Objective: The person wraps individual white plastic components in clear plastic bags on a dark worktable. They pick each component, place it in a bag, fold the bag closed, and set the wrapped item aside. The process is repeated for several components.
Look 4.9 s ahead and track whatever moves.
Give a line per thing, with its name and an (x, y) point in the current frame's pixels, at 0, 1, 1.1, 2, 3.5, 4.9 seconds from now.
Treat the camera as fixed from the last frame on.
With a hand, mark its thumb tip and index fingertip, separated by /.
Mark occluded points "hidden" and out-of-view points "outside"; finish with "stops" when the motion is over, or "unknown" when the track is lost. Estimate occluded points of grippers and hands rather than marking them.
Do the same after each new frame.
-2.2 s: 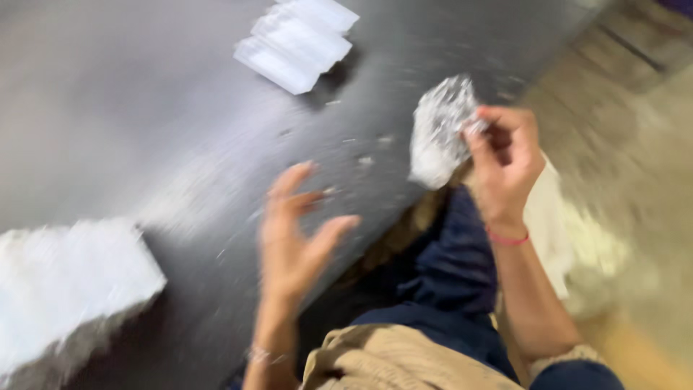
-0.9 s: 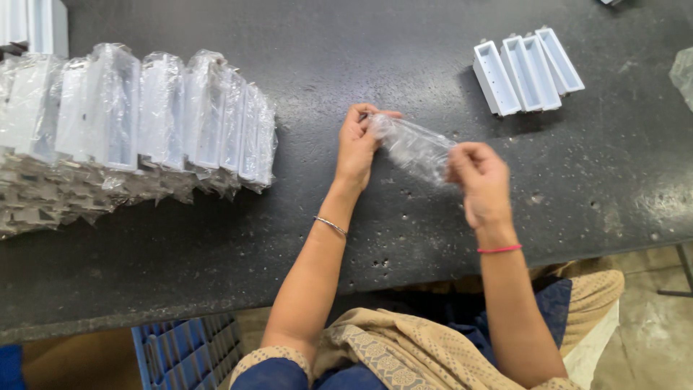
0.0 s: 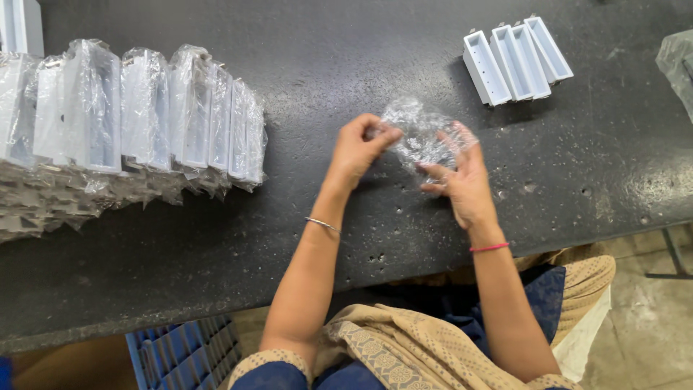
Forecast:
clear plastic bag: (422, 138) (421, 136) (422, 137) (370, 122) (362, 134) (369, 136)
white rectangular plastic component: (486, 68) (486, 68) (486, 68) (486, 68) (470, 112) (376, 131)
left hand: (397, 134)/(388, 133) (375, 118)/(369, 123) (376, 121)/(371, 127) (317, 115)/(312, 96) (394, 169)/(392, 130) (422, 152)/(419, 126)
right hand: (437, 172)/(459, 128) (394, 154)/(409, 101) (397, 153)/(403, 107) (393, 168)/(408, 126) (479, 132)/(488, 133) (414, 157)/(411, 158)

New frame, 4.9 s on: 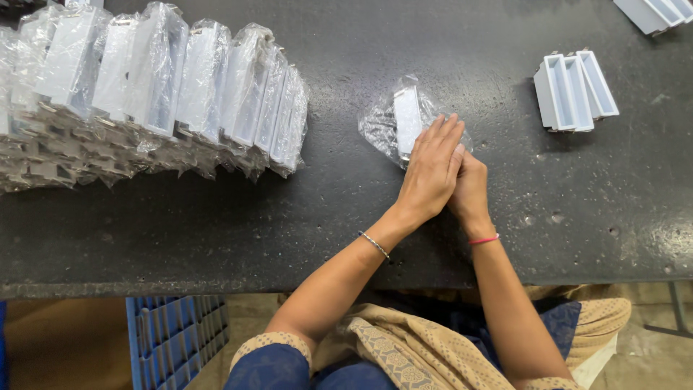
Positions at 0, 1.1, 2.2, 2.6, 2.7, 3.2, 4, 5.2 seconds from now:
clear plastic bag: (406, 125) (413, 158) (433, 136) (448, 145) (445, 157) (466, 112) (442, 147) (450, 134)
white rectangular plastic component: (408, 124) (408, 169) (440, 145) (467, 155) (463, 164) (473, 131) (446, 152) (450, 139)
left hand: (460, 148)/(460, 122) (426, 137)/(397, 99) (429, 102)/(426, 102) (418, 98)/(409, 79) (430, 121)/(423, 92) (426, 117)/(410, 89) (444, 126)/(433, 110) (456, 132)/(446, 116)
right hand: (445, 156)/(442, 157) (464, 134)/(455, 127) (453, 129)/(442, 119) (477, 127)/(461, 123) (465, 134)/(448, 130) (500, 108)/(480, 105) (462, 131)/(447, 120) (461, 136)/(458, 112)

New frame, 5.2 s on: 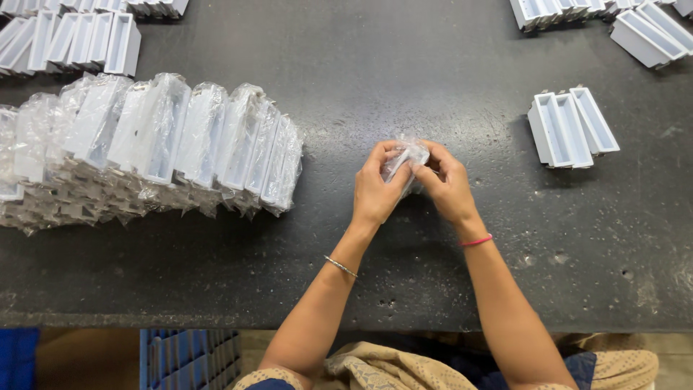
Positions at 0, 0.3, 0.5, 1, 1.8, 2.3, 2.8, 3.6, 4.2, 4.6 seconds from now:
clear plastic bag: (405, 165) (413, 171) (412, 168) (409, 170) (417, 175) (423, 175) (437, 180) (424, 178) (432, 176) (436, 173)
white rectangular plastic component: (403, 170) (410, 178) (409, 173) (407, 177) (413, 180) (418, 180) (433, 185) (421, 181) (431, 178) (435, 175)
left hand: (409, 163)/(400, 147) (415, 165)/(409, 145) (414, 164)/(408, 144) (415, 167)/(406, 145) (425, 175)/(415, 153) (428, 181)/(421, 152) (425, 185)/(440, 163) (427, 185)/(427, 162) (428, 181)/(436, 162) (439, 184)/(432, 160)
right hand: (415, 166)/(413, 143) (421, 165)/(419, 146) (421, 165)/(414, 144) (413, 173)/(431, 132) (443, 159)/(431, 149) (440, 163)/(429, 151) (441, 163)/(438, 159) (435, 169)/(429, 158) (445, 164)/(434, 158) (444, 176)/(439, 161)

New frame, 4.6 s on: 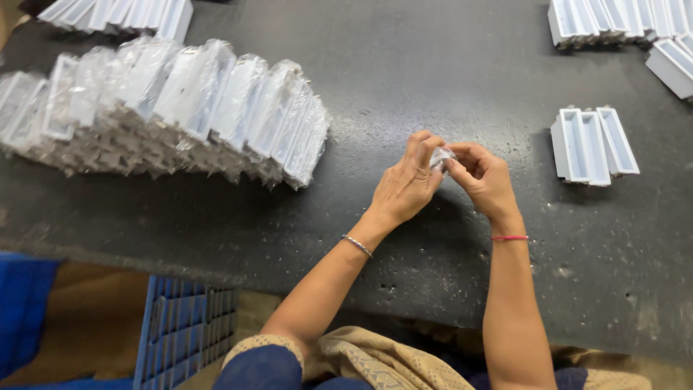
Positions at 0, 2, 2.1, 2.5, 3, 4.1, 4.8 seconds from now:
clear plastic bag: hidden hidden hidden hidden outside (450, 231) (437, 204)
right hand: (447, 163)/(445, 149) outside outside outside outside (541, 237)/(514, 236) (503, 163)/(496, 166)

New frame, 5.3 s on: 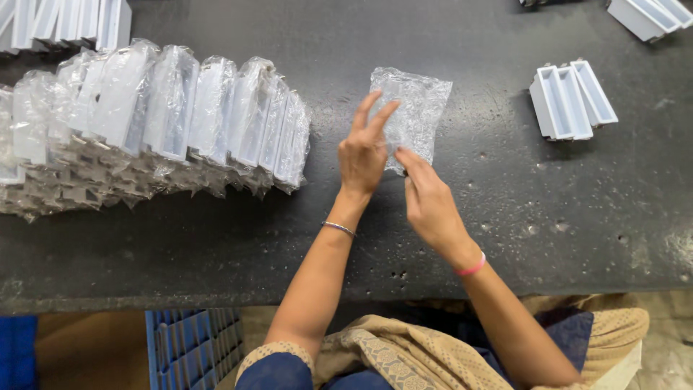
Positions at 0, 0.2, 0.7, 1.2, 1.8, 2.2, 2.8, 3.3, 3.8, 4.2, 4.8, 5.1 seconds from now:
white rectangular plastic component: (551, 103) (551, 103) (551, 103) (551, 103) (551, 103) (540, 110) (526, 172) (490, 235) (455, 157) (432, 141) (420, 143) (423, 146)
clear plastic bag: (409, 117) (408, 119) (454, 129) (417, 142) (404, 147) (402, 148) (422, 160) (424, 159) (448, 161) (446, 148) (435, 140) (432, 141)
left hand: (375, 128)/(394, 100) (418, 151)/(437, 124) (469, 200)/(487, 188) (361, 114)/(356, 113) (423, 150)/(419, 134) (458, 196)/(425, 141) (459, 219)/(456, 170) (455, 197)/(456, 175) (475, 202)/(484, 176) (471, 197)/(481, 170) stops
right hand: (411, 178)/(403, 153) (432, 164)/(441, 122) (421, 136)/(436, 89) (397, 176)/(413, 116) (445, 185)/(454, 164) (537, 140)/(546, 132) (548, 188)/(540, 188) (517, 244)/(510, 247) (470, 196)/(465, 179) (456, 182)/(448, 165) (443, 151)/(439, 134) (445, 175)/(445, 156)

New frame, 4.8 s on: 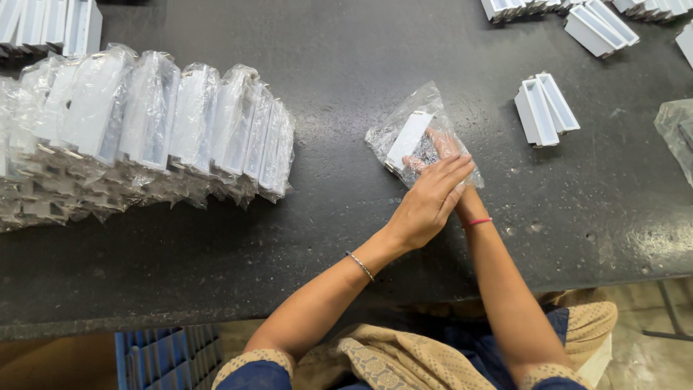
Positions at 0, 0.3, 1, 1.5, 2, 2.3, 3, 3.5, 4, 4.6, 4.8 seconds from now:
white rectangular plastic component: (408, 141) (411, 144) (427, 139) (431, 146) (535, 178) (506, 170) stops
clear plastic bag: (422, 139) (419, 140) (443, 148) (439, 153) (397, 136) (489, 162) (627, 352) hidden hidden hidden hidden
clear plastic bag: hidden hidden hidden hidden hidden hidden hidden hidden hidden (619, 388) outside
left hand: (461, 190)/(471, 165) (460, 189)/(470, 165) (390, 125)/(396, 107) (391, 151)/(377, 137) (348, 132)/(345, 128) (447, 179)/(450, 171) (603, 326)/(625, 307) (561, 289)/(572, 286) (563, 288)/(573, 286) (561, 289)/(574, 285) (591, 313)/(604, 283)
right hand: (429, 150)/(424, 134) (431, 174)/(429, 156) (472, 202)/(466, 187) (432, 173)/(443, 166) (540, 200)/(551, 200) (479, 255)/(583, 192) (634, 377)/(642, 357) (510, 345)/(513, 345) (531, 348)/(536, 352) outside outside

